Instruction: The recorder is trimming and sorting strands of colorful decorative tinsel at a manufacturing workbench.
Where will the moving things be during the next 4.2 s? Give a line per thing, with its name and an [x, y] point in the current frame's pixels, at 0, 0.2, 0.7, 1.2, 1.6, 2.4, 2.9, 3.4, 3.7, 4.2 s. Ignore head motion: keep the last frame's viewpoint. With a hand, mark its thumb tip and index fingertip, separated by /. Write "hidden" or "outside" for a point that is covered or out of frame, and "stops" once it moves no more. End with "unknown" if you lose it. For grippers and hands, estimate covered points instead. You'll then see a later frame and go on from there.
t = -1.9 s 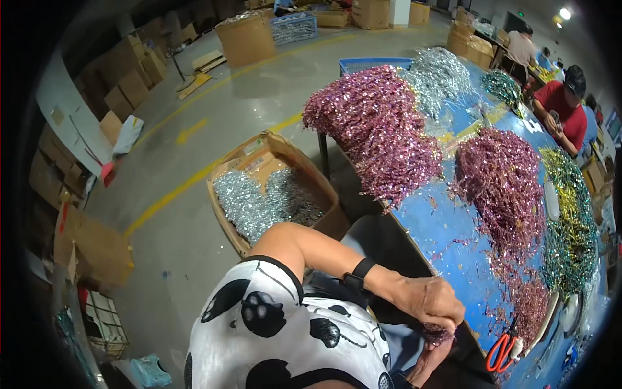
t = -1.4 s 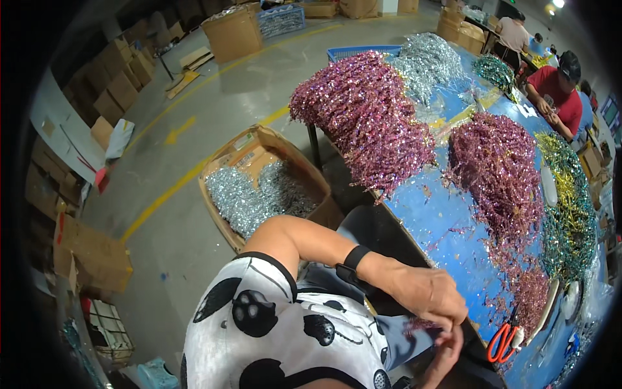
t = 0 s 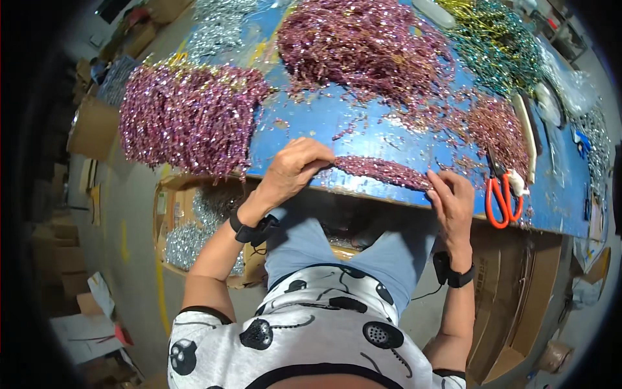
pink tinsel tassel: [382, 171] [379, 171] [376, 169] [377, 169] [380, 171] [384, 171] [371, 167] [367, 163] [366, 163] [355, 162]
orange-handled scissors: [501, 190] [501, 190] [501, 190] [501, 190] [494, 186] [527, 226] [438, 257] [420, 244] [417, 241] [415, 239]
left hand: [326, 165]/[331, 158] [320, 163]/[325, 157] [322, 165]/[325, 161] [311, 164]/[319, 158] [310, 163]/[316, 157] [316, 161]/[321, 154] [416, 195]/[424, 173] [417, 187]/[421, 175] [421, 182]/[419, 172] [427, 197]/[421, 192]
right hand: [429, 194]/[433, 174] [429, 193]/[434, 175] [434, 187]/[435, 172] [456, 190]/[461, 171] [499, 206]/[509, 194] [522, 235]/[518, 224] [423, 277]/[429, 246] [396, 270]/[425, 233] [391, 268]/[428, 223] [399, 248]/[420, 225]

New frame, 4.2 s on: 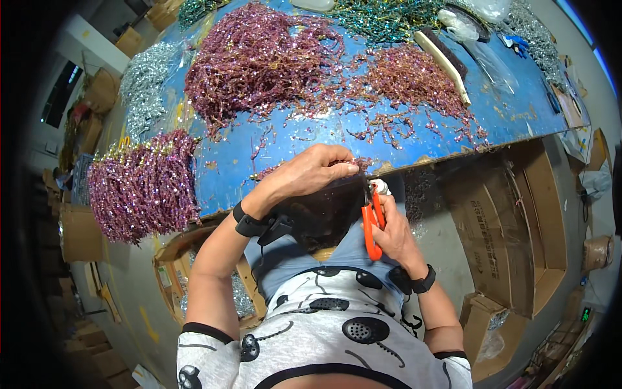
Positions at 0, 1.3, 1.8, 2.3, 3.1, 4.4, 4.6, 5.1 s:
pink tinsel tassel: [277, 170] [277, 172] [278, 172] [315, 174] [300, 171] [108, 252] [117, 195] hidden
orange-handled scissors: [371, 214] [372, 211] [384, 209] [423, 146] [431, 142] stops
left hand: [355, 170]/[352, 168] [354, 170]/[349, 170] [355, 167]/[351, 167] [303, 150]/[303, 143] [245, 184]/[242, 168] [77, 212]/[82, 206] [99, 152]/[99, 156] [124, 150]/[123, 140]
right hand: [360, 229]/[374, 199] [365, 220]/[374, 201] [372, 218]/[381, 202] [423, 154]/[436, 134] [342, 192]/[346, 147] [386, 157]/[387, 154] [387, 156]/[387, 152] [379, 159]/[380, 155]

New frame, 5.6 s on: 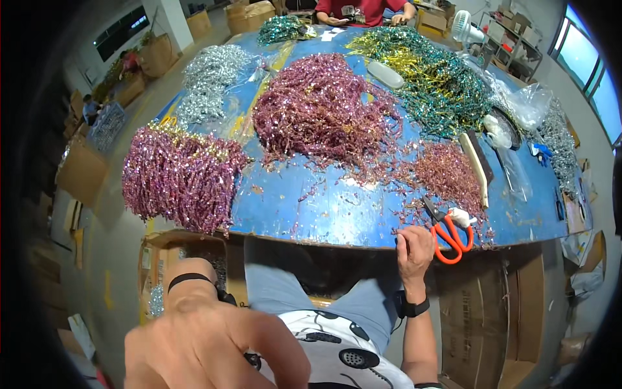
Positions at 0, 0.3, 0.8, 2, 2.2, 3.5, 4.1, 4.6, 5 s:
pink tinsel tassel: hidden hidden hidden hidden [303, 151] [257, 115] [339, 208] [419, 269] [343, 275]

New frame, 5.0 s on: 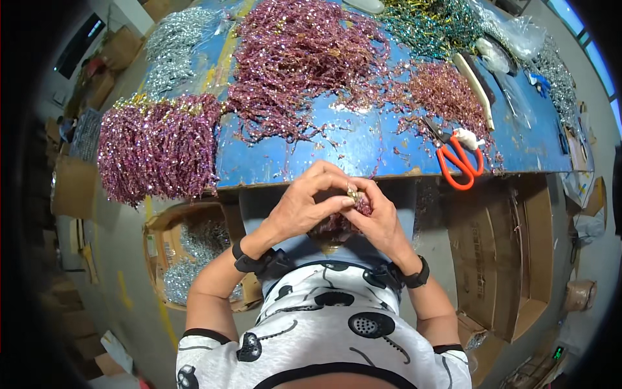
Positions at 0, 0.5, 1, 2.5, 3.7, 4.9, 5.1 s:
pink tinsel tassel: [348, 212] [340, 195] [344, 194] [324, 191] [336, 164] stops
left hand: [348, 202]/[351, 191] [311, 168]/[313, 159] [308, 168]/[309, 159] [292, 182]/[296, 168] [273, 171]/[275, 166] [269, 171]/[269, 164] [267, 172]/[267, 166]
right hand: [343, 211]/[350, 183] [361, 219]/[357, 191] [367, 209]/[363, 208] [331, 218]/[325, 191] [391, 171]/[384, 148] [384, 179]/[387, 149] [384, 180]/[387, 150]

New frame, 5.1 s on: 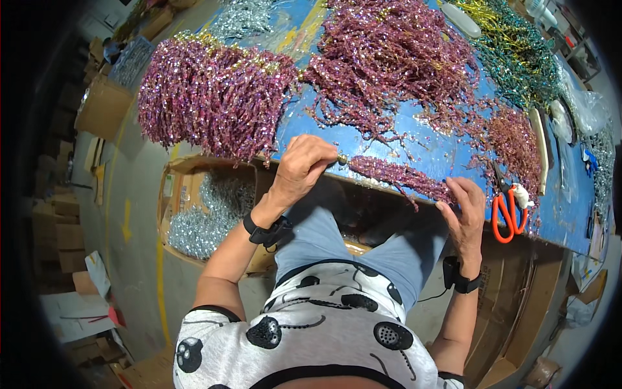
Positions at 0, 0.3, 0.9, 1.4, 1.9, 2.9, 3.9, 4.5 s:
pink tinsel tassel: [398, 177] [398, 176] [388, 176] [389, 181] [394, 202] [406, 180] stops
left hand: [329, 159]/[333, 154] [329, 160]/[334, 155] [328, 160]/[332, 150] [329, 160]/[335, 150] [343, 174]/[354, 167] [332, 160]/[344, 157] [330, 161]/[340, 158] [327, 160]/[335, 158]
right hand: [439, 206]/[452, 179] [423, 212]/[450, 175] [407, 206]/[429, 171] [415, 211]/[428, 187] [399, 223]/[401, 195] [445, 204]/[454, 177] [454, 205]/[461, 191] [451, 203]/[458, 188]

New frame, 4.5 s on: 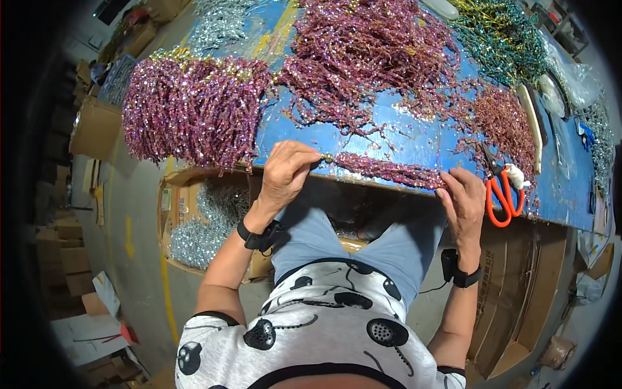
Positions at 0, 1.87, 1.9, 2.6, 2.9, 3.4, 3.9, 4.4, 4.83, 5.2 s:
orange-handled scissors: [502, 191] [433, 250] [431, 248] [430, 239] [430, 238] [436, 239] [433, 238] [430, 234] [431, 236] [437, 238]
pink tinsel tassel: [387, 171] [371, 163] stops
left hand: [309, 160]/[316, 157] [418, 184]/[425, 173] [418, 184]/[426, 173] [421, 184]/[431, 175] [419, 184]/[432, 177] [415, 182]/[429, 175] [413, 178]/[422, 171] [411, 185]/[423, 178] stops
right hand: [442, 192]/[447, 175] [415, 261]/[429, 234] [411, 259]/[427, 232] [416, 237]/[424, 232] [413, 237]/[425, 233] [418, 240]/[422, 233] [413, 244]/[426, 226] [412, 238]/[425, 223] [413, 237]/[426, 222] [419, 244]/[429, 233]

